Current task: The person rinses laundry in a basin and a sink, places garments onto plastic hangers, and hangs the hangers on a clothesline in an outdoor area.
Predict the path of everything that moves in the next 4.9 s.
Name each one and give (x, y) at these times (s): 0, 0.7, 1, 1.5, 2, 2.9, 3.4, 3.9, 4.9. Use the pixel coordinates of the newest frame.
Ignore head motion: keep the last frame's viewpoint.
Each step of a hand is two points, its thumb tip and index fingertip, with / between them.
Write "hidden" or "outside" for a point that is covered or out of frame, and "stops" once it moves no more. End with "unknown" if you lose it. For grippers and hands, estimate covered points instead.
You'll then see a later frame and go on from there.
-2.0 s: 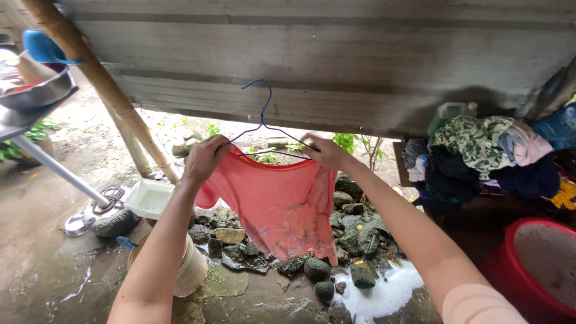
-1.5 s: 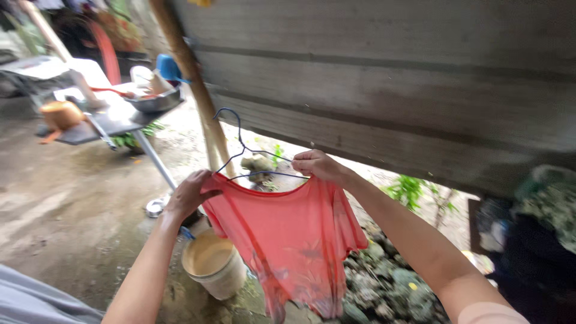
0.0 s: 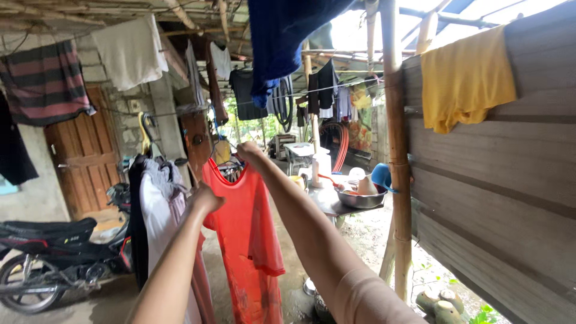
coral red T-shirt: (245, 234) (250, 247) (250, 247) hidden hidden hidden hidden hidden hidden
blue hanger: (221, 144) (256, 153) hidden hidden hidden hidden hidden hidden hidden
left hand: (225, 200)/(198, 183) (336, 225)/(328, 231) outside unknown
right hand: (237, 149)/(239, 157) (350, 200)/(349, 198) outside unknown

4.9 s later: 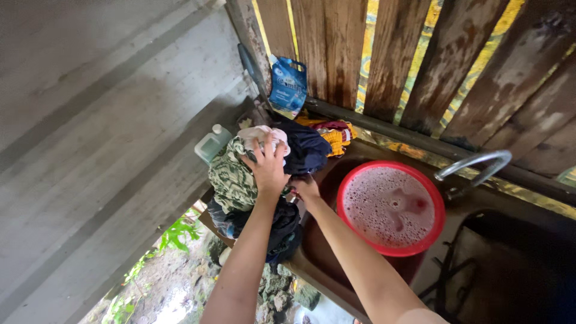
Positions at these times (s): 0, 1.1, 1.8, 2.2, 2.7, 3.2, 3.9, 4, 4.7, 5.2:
pink jersey with navy trim: hidden hidden (295, 191) (303, 199) (299, 188) (316, 168) (338, 211) (339, 224) hidden hidden
left hand: (289, 176)/(281, 142) (284, 179)/(280, 149) (272, 167)/(273, 145) (277, 169)/(276, 144) (267, 162)/(267, 141) (279, 173)/(270, 139) (306, 194)/(305, 182) unknown
right hand: (292, 181)/(290, 177) (303, 178)/(297, 179) (298, 171)/(296, 177) (289, 192)/(300, 186) (286, 172)/(303, 171) (323, 123)/(325, 134) (406, 199)/(394, 193) (403, 222)/(390, 215) outside/(427, 314) outside

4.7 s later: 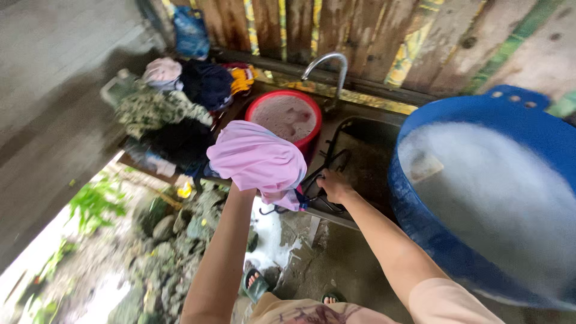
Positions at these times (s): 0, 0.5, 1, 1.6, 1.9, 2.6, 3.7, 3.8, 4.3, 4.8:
black plastic hanger: (315, 187) (315, 187) (321, 184) (316, 186) (319, 184) (327, 194) (251, 230) (231, 236) (180, 278) (191, 280)
right hand: (334, 193)/(324, 188) (329, 183)/(322, 175) (306, 184)/(307, 172) (317, 179)/(315, 173) (334, 194)/(326, 183) (346, 209)/(332, 198) (239, 226)/(239, 230) (219, 233)/(219, 242) outside/(155, 290) (138, 294)/(133, 292)

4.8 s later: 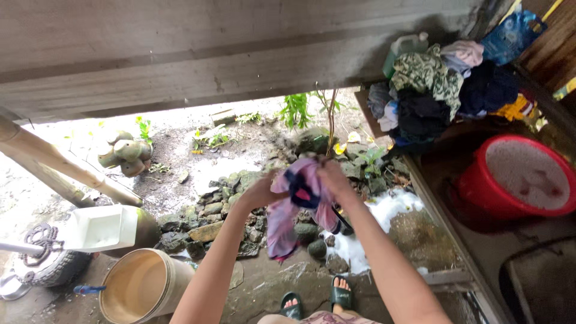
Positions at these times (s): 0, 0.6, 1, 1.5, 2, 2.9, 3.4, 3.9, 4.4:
pink jersey with navy trim: (297, 200) (312, 180) (311, 176) (312, 174) (299, 187) (277, 205) (293, 192) (258, 207) (278, 209)
black plastic hanger: (331, 200) (336, 152) (333, 138) (328, 138) (324, 169) (280, 147) (299, 127) (312, 161) (287, 153)
left hand: (287, 193)/(283, 178) (273, 153)/(283, 155) (286, 155)/(273, 144) (285, 162)/(290, 166) (280, 137)/(288, 139) (218, 216)/(229, 199) (255, 163)/(260, 164) (229, 150)/(233, 151) (276, 177)/(279, 164)
right hand: (319, 172)/(314, 168) (329, 162)/(334, 147) (325, 136)/(322, 143) (321, 128)/(319, 134) (312, 174)/(310, 177) (275, 154)/(274, 150) (304, 140)/(305, 134) (319, 152)/(320, 162) (279, 166)/(286, 156)

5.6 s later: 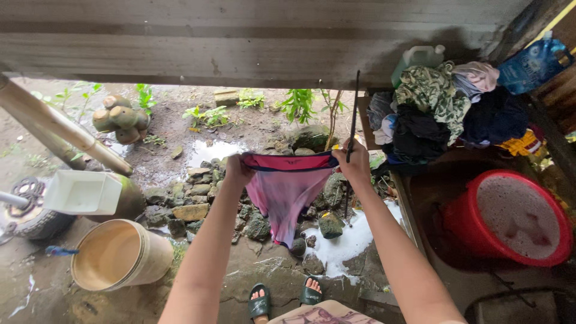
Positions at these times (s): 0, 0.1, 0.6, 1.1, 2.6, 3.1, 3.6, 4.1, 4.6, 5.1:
pink jersey with navy trim: (284, 189) (278, 186) (265, 182) (237, 210) (270, 207) (258, 185) (247, 186) (223, 204) (230, 185) (256, 183)
black plastic hanger: (351, 144) (350, 146) (317, 148) (292, 178) (330, 146) (300, 127) (233, 138) (218, 150) (236, 127) (278, 137)
left hand: (246, 153)/(252, 152) (242, 147)/(243, 148) (215, 146)/(218, 151) (232, 146)/(233, 155) (295, 154)/(285, 148) (261, 141)/(252, 139) (194, 151)/(195, 147) (176, 150)/(177, 142) (193, 135)/(192, 128) (236, 170)/(241, 153)
right hand: (333, 151)/(343, 153) (331, 150)/(341, 151) (305, 153)/(312, 153) (295, 175)/(295, 180) (276, 177)/(276, 177) (284, 195)/(282, 178) (316, 169)/(318, 163) (299, 180)/(308, 175) (257, 171)/(249, 156) (262, 133)/(256, 142)

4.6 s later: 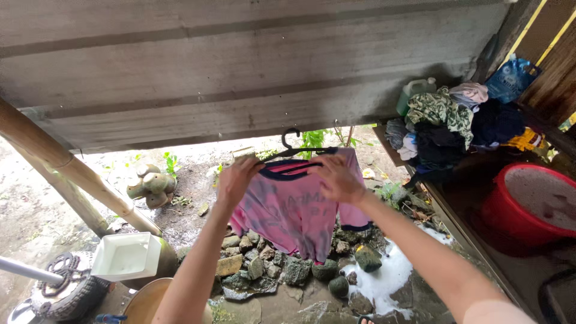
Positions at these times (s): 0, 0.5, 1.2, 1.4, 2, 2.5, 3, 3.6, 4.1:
pink jersey with navy trim: (295, 202) (313, 201) (329, 209) (338, 211) (292, 208) (91, 263) outside outside outside
black plastic hanger: (293, 154) (325, 160) (326, 165) (327, 165) (230, 163) outside hidden hidden hidden
left hand: (261, 165)/(257, 161) (300, 187)/(300, 174) (290, 158)/(290, 148) (287, 160)/(288, 154) (173, 178)/(173, 171) outside outside unknown
right hand: (317, 186)/(310, 174) (308, 161)/(304, 169) (342, 170)/(360, 182) (344, 170)/(362, 181) (267, 171)/(255, 180) outside unknown

